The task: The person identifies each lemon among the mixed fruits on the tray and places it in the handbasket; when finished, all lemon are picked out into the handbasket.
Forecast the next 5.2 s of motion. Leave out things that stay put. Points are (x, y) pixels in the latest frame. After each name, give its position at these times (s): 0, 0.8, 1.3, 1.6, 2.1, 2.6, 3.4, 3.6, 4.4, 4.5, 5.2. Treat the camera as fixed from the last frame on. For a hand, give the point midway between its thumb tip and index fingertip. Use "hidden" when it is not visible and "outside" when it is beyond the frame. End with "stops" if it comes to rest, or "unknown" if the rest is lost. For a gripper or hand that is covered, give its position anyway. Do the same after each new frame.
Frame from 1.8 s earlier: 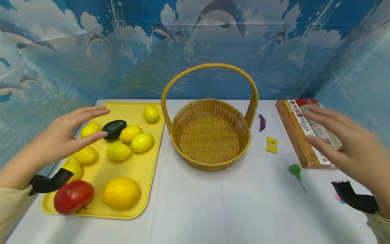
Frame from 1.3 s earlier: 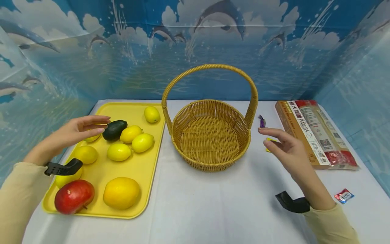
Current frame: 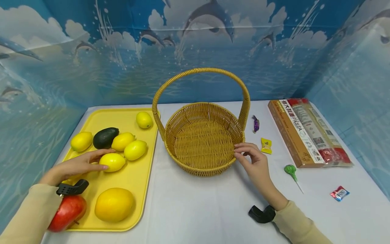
yellow lemon: (112, 162) (111, 162) (108, 161) (107, 159) (115, 153) (144, 152) (205, 147) (209, 149) (211, 160) stops
left hand: (118, 160) (118, 160) (114, 160) (112, 156) (120, 149) (149, 148) (211, 145) (216, 148) (219, 159) stops

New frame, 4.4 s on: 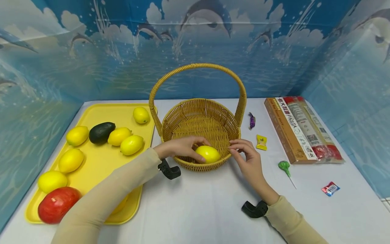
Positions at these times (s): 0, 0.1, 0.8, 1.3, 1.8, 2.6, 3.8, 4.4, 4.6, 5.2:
left hand: (215, 155) (215, 155) (216, 154) (213, 141) (188, 119) (120, 126) (142, 143) unknown

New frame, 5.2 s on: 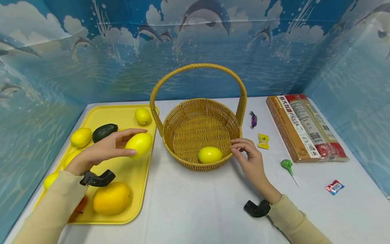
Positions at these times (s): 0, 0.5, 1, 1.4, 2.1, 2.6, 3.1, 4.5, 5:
yellow lemon: (139, 145) (161, 141) (202, 122) (220, 124) (223, 132) (225, 137) (225, 140) stops
left hand: (147, 141) (170, 136) (210, 118) (228, 120) (231, 128) (234, 135) (234, 137) (221, 126) (139, 117)

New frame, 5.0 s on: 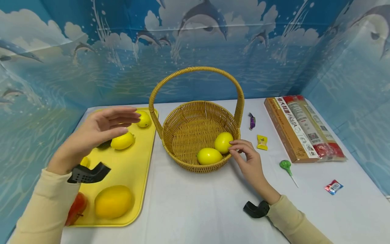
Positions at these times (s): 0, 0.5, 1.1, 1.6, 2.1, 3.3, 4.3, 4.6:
yellow lemon: (122, 140) (122, 140) (122, 140) (127, 141) (137, 143) (135, 143) (205, 122) (217, 115)
left hand: (139, 119) (115, 120) (126, 128) (132, 132) (142, 138) (144, 139) (214, 117) (225, 110)

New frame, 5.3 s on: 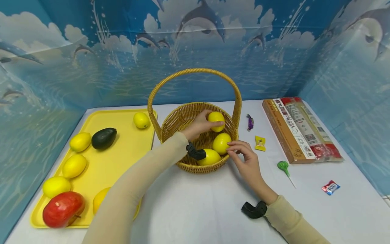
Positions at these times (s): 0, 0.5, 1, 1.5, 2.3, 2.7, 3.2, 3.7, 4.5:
yellow lemon: (216, 121) (215, 124) (216, 124) (216, 125) (216, 127) (216, 127) (208, 126) stops
left hand: (225, 118) (224, 120) (224, 120) (221, 122) (222, 121) (222, 125) (224, 132) (153, 111) (133, 94)

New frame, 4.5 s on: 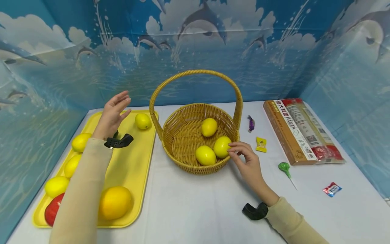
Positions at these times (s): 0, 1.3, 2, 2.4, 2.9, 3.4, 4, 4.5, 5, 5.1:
yellow lemon: (143, 121) (144, 121) (145, 121) (142, 117) (119, 105) (133, 103) (182, 128) (187, 139) (189, 148) (190, 150)
left hand: (135, 95) (149, 114) (151, 117) (147, 112) (123, 98) (138, 95) (189, 120) (197, 133) (200, 144) (200, 146)

